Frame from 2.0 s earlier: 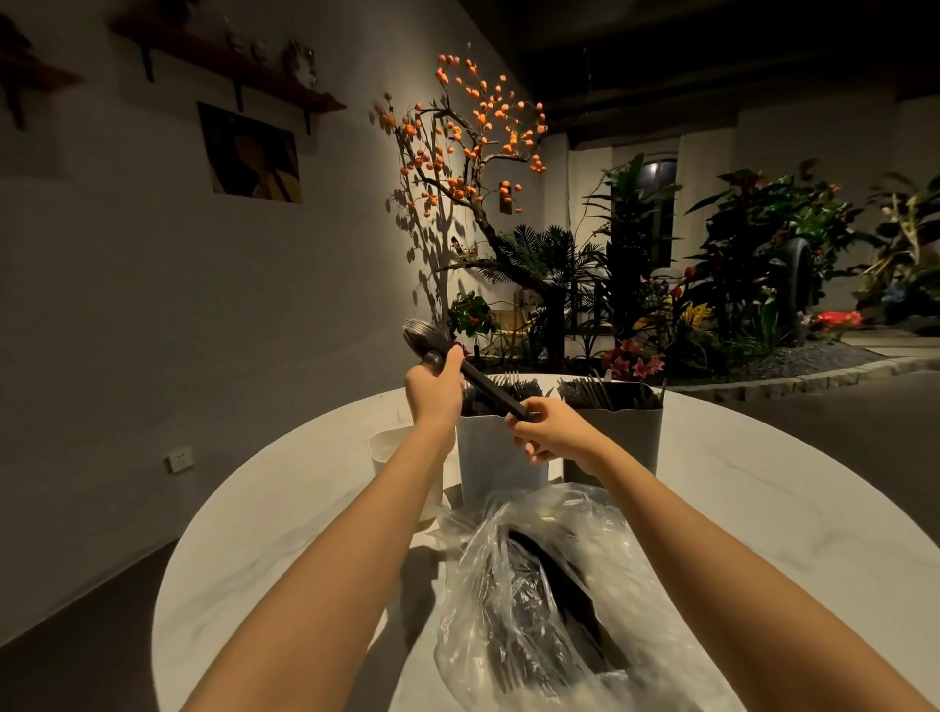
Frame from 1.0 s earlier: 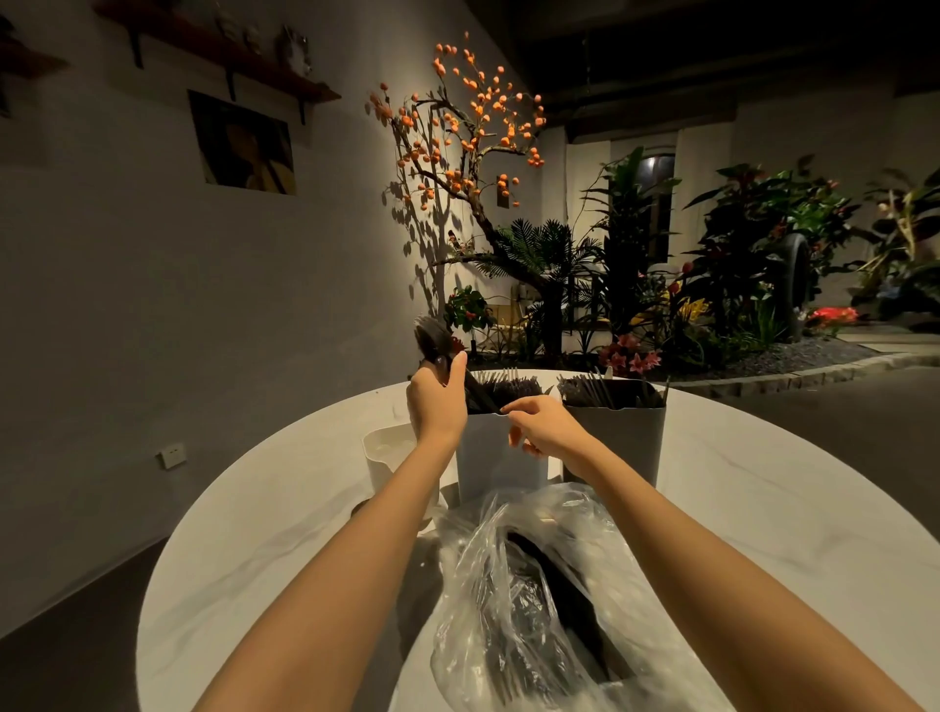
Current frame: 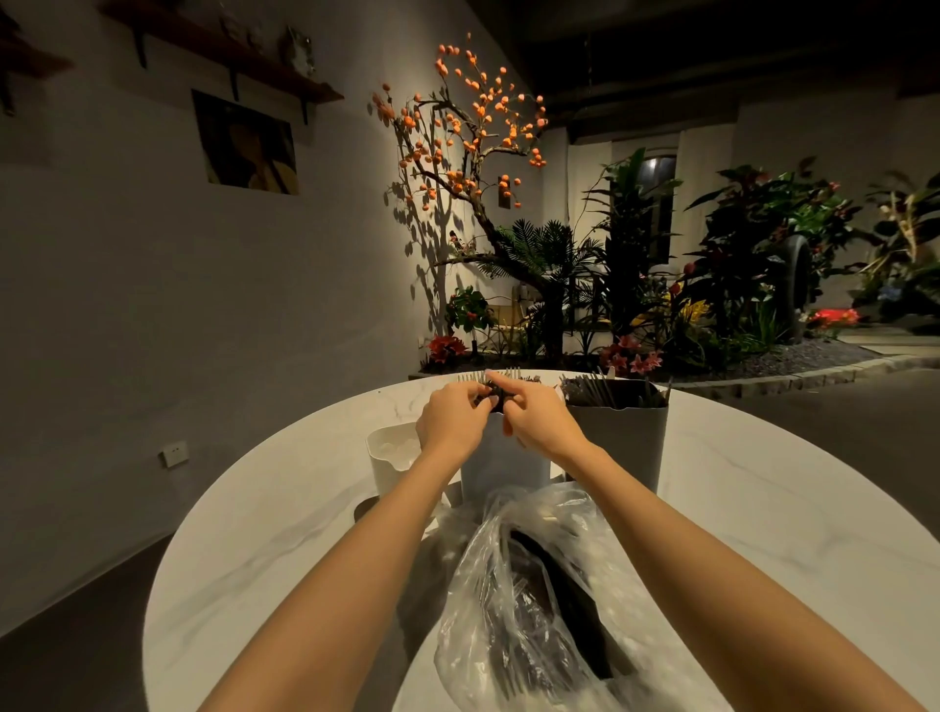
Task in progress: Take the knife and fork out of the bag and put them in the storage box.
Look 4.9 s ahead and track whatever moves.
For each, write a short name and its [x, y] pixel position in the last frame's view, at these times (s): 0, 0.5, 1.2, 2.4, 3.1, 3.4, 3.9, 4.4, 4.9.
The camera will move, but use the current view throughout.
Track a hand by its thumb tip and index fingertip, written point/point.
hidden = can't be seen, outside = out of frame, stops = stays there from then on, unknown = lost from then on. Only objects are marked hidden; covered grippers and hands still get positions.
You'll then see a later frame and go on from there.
left hand: [489, 390]/[489, 384] [459, 384]/[463, 396] [426, 409]/[423, 408] [391, 412]/[395, 413] [478, 411]/[487, 426] [509, 437]/[518, 452] [526, 504]/[529, 513] [537, 587]/[498, 544] [500, 606]/[513, 525]
right hand: [512, 402]/[488, 367] [506, 401]/[487, 377] [438, 408]/[436, 418] [429, 419]/[419, 420] [491, 413]/[492, 419] [526, 440]/[528, 446] [543, 524]/[546, 525] [604, 563]/[578, 542] [586, 563]/[593, 606]

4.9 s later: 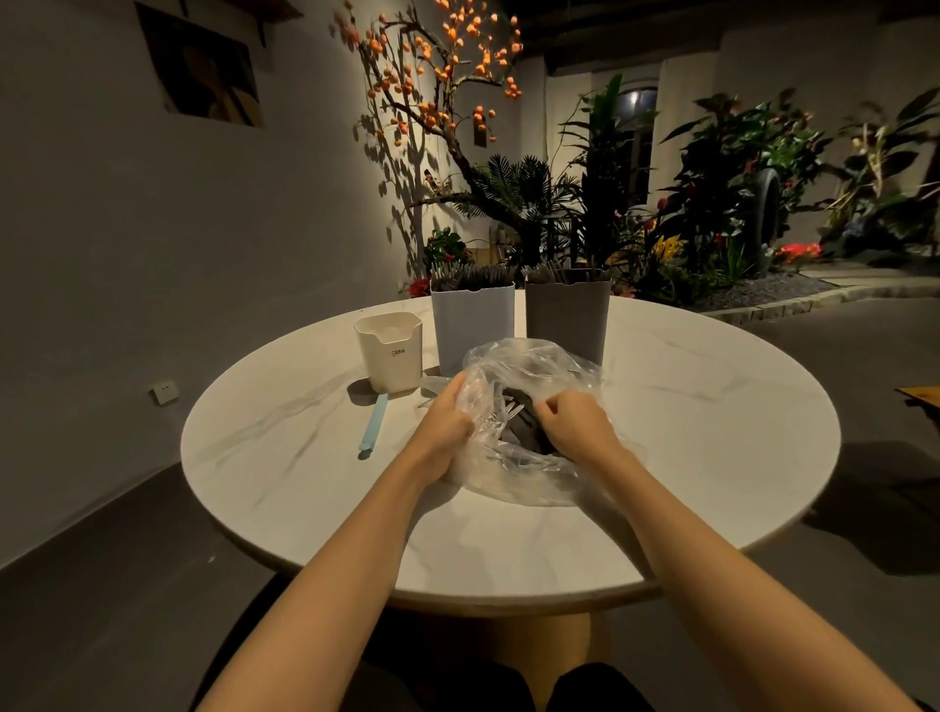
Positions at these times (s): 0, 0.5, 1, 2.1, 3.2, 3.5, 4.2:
bunch of black plastic knives and forks: [524, 420] [518, 413] [521, 417] [542, 415] [578, 410] [579, 418] [565, 427]
left hand: [470, 428]/[480, 373] [477, 419]/[500, 410] [482, 410]/[486, 409] [510, 421]/[519, 423] [525, 419]/[527, 415] [500, 406]/[493, 393] [489, 399]/[501, 396]
right hand: [539, 400]/[544, 430] [495, 421]/[527, 428] [496, 426]/[528, 424] [540, 425]/[547, 423] [581, 419]/[580, 426] [594, 433]/[588, 434] [571, 447]/[563, 446]

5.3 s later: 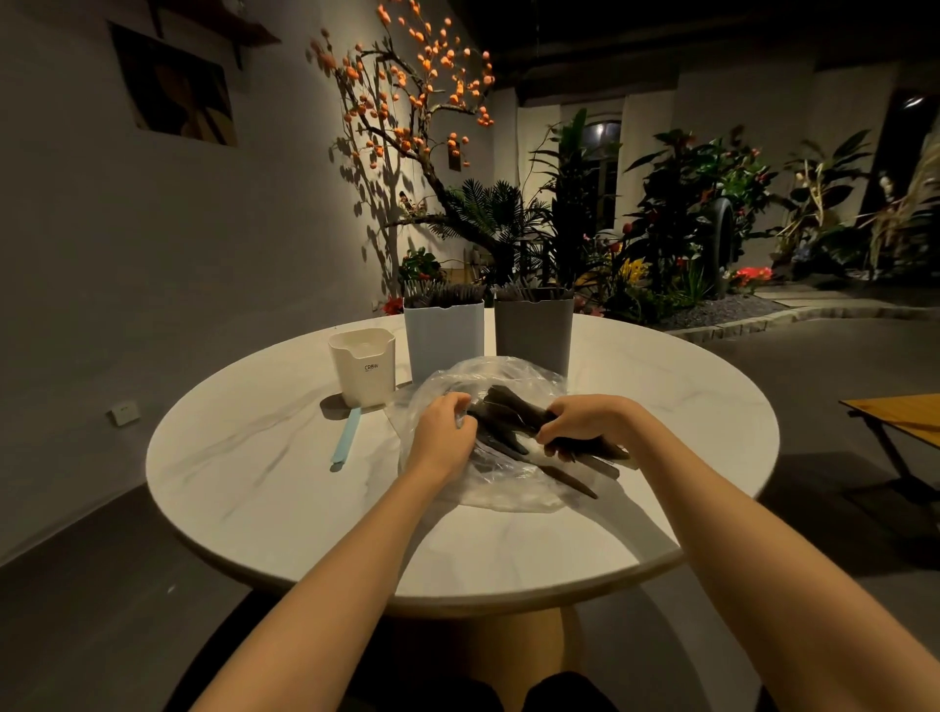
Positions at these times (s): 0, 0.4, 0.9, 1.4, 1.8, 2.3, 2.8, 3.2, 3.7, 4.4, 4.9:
clear plastic bag: [496, 436] [500, 436] [499, 427] [494, 420] [492, 425] [500, 423] [504, 415] [509, 441] stops
bunch of black plastic knives and forks: [549, 426] [554, 422] [543, 399] [541, 408] [542, 412] [535, 362] [532, 328] [525, 364] [523, 375] [525, 376] [533, 375]
left hand: [467, 410]/[466, 391] [453, 391]/[457, 384] [444, 345]/[468, 354] [448, 334]/[463, 329] [458, 339]/[482, 349] [456, 313]/[457, 299] [465, 297]/[475, 307] [498, 350]/[495, 364] [487, 348]/[498, 363] [460, 351]/[470, 362] [456, 347]/[469, 355]
right hand: [536, 435]/[539, 438] [540, 435]/[542, 440] [519, 408]/[527, 413] [526, 422]/[532, 428] [534, 432]/[529, 426] [510, 367]/[512, 373] [513, 330]/[520, 342] [505, 356]/[503, 369] [508, 371]/[506, 385] [509, 369]/[512, 385] [513, 368]/[517, 380]

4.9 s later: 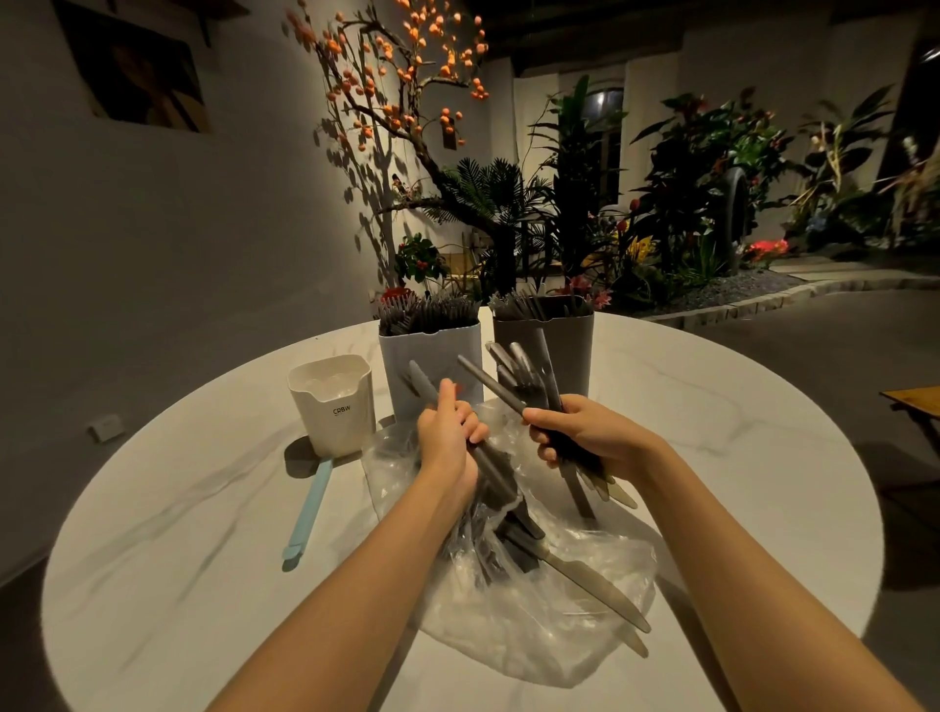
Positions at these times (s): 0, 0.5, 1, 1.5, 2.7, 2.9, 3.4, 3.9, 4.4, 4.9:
bunch of black plastic knives and forks: [546, 420] [523, 426] [524, 437] [509, 431] [454, 412] [469, 414] [464, 406] [471, 395] [533, 388] [529, 436]
left hand: [447, 383]/[463, 393] [491, 375]/[502, 412] [502, 386]/[516, 407] [473, 383]/[485, 404] [427, 386]/[436, 396] [447, 381]/[455, 393] [446, 377]/[453, 390] [439, 380]/[457, 386] [459, 361]/[503, 388] [486, 372]/[541, 421]
right hand: [521, 413]/[527, 429] [509, 419]/[517, 444] [502, 444]/[518, 467] [495, 432]/[483, 403] [538, 400]/[522, 419] [505, 412]/[509, 440] [518, 418]/[515, 426] [538, 355]/[525, 377] [578, 373]/[564, 374] [543, 386]/[536, 399]

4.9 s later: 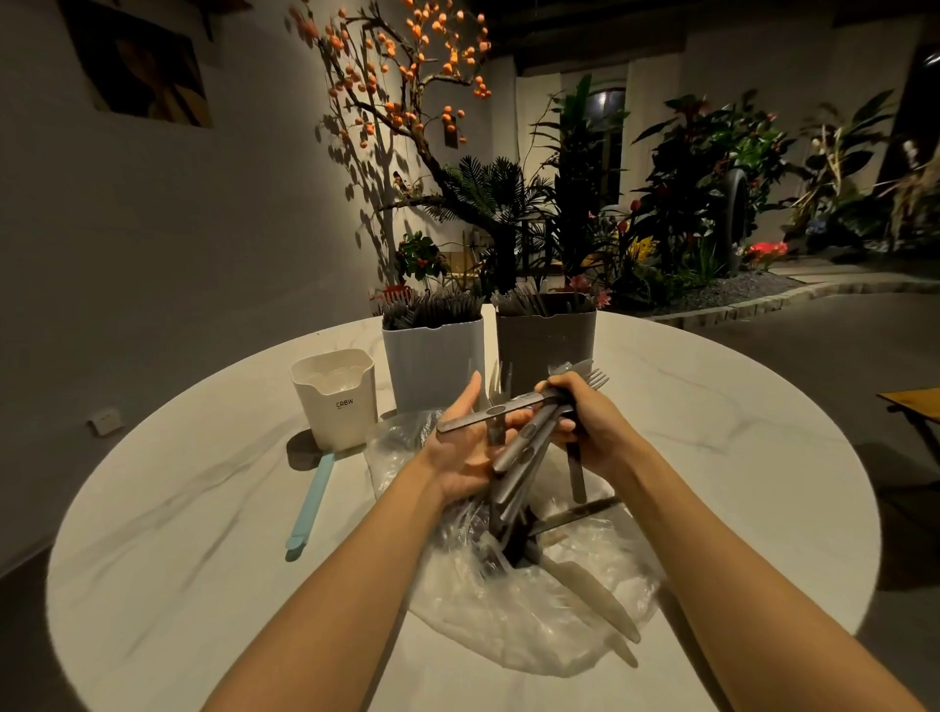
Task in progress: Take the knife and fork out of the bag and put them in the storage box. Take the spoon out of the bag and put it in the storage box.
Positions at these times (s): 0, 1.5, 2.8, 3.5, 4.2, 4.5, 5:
bunch of black plastic knives and forks: [532, 430] [490, 428] [493, 440] [505, 424] stops
left hand: [490, 366]/[544, 416] [516, 403]/[520, 434] [516, 413]/[537, 426] [538, 409]/[552, 428] [516, 378]/[545, 425] [511, 380]/[538, 408] [522, 387]/[528, 411]
right hand: [546, 381]/[538, 394] [528, 486]/[528, 498] [485, 436]/[489, 425] [543, 366]/[530, 395] [516, 380]/[528, 412] [517, 385]/[524, 410] [525, 378]/[528, 406]

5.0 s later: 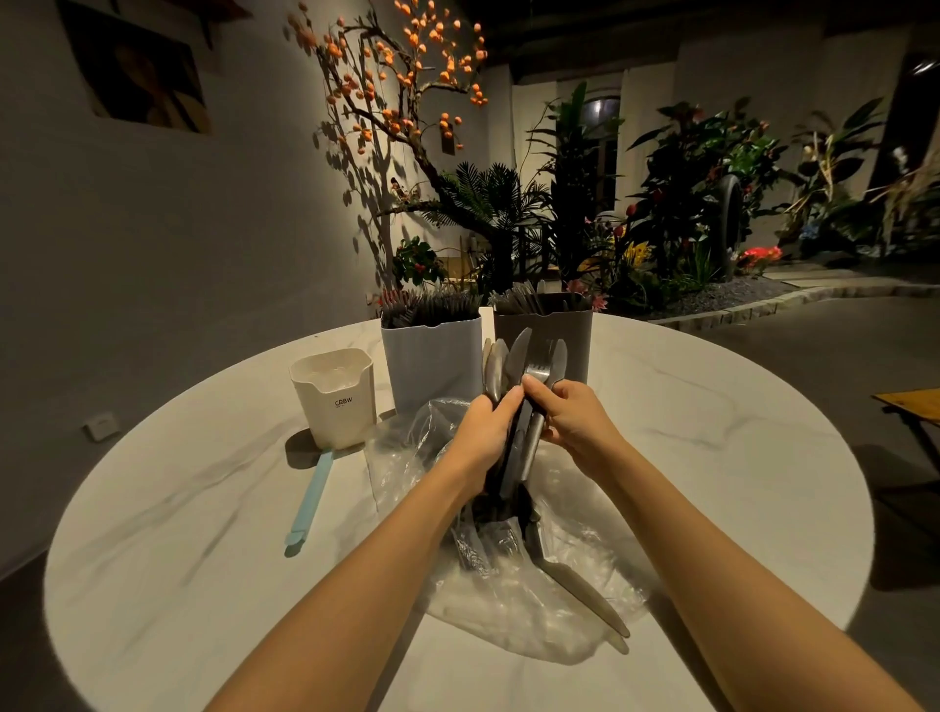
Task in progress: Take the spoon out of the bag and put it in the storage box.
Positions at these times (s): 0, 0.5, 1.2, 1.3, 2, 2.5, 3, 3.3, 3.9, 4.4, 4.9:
bunch of black plastic knives and forks: [505, 420] [509, 423] [500, 432] [500, 435] [503, 451] [501, 448] [499, 447] stops
black plastic knife: [545, 404] [548, 410] [559, 402] [553, 408] [557, 415] [575, 400] [582, 403] [583, 405] [587, 398] [588, 399] [605, 393]
left hand: [519, 384]/[526, 408] [530, 394]/[542, 415] [540, 427]/[543, 443] [545, 432]/[546, 442] [553, 430]/[558, 437] [546, 433]/[556, 435] [546, 417]/[558, 416] [534, 414]/[548, 431] [523, 397]/[543, 410] [528, 408]/[536, 432] [522, 414]/[539, 440]
right hand: [522, 375]/[525, 403] [528, 378]/[534, 409] [550, 360]/[518, 374] [544, 367]/[520, 392] [535, 372]/[505, 393] [545, 365]/[536, 380] [542, 363]/[539, 391] [539, 374]/[537, 394] [546, 366]/[548, 381] [550, 366]/[550, 381] [574, 361]/[572, 376]

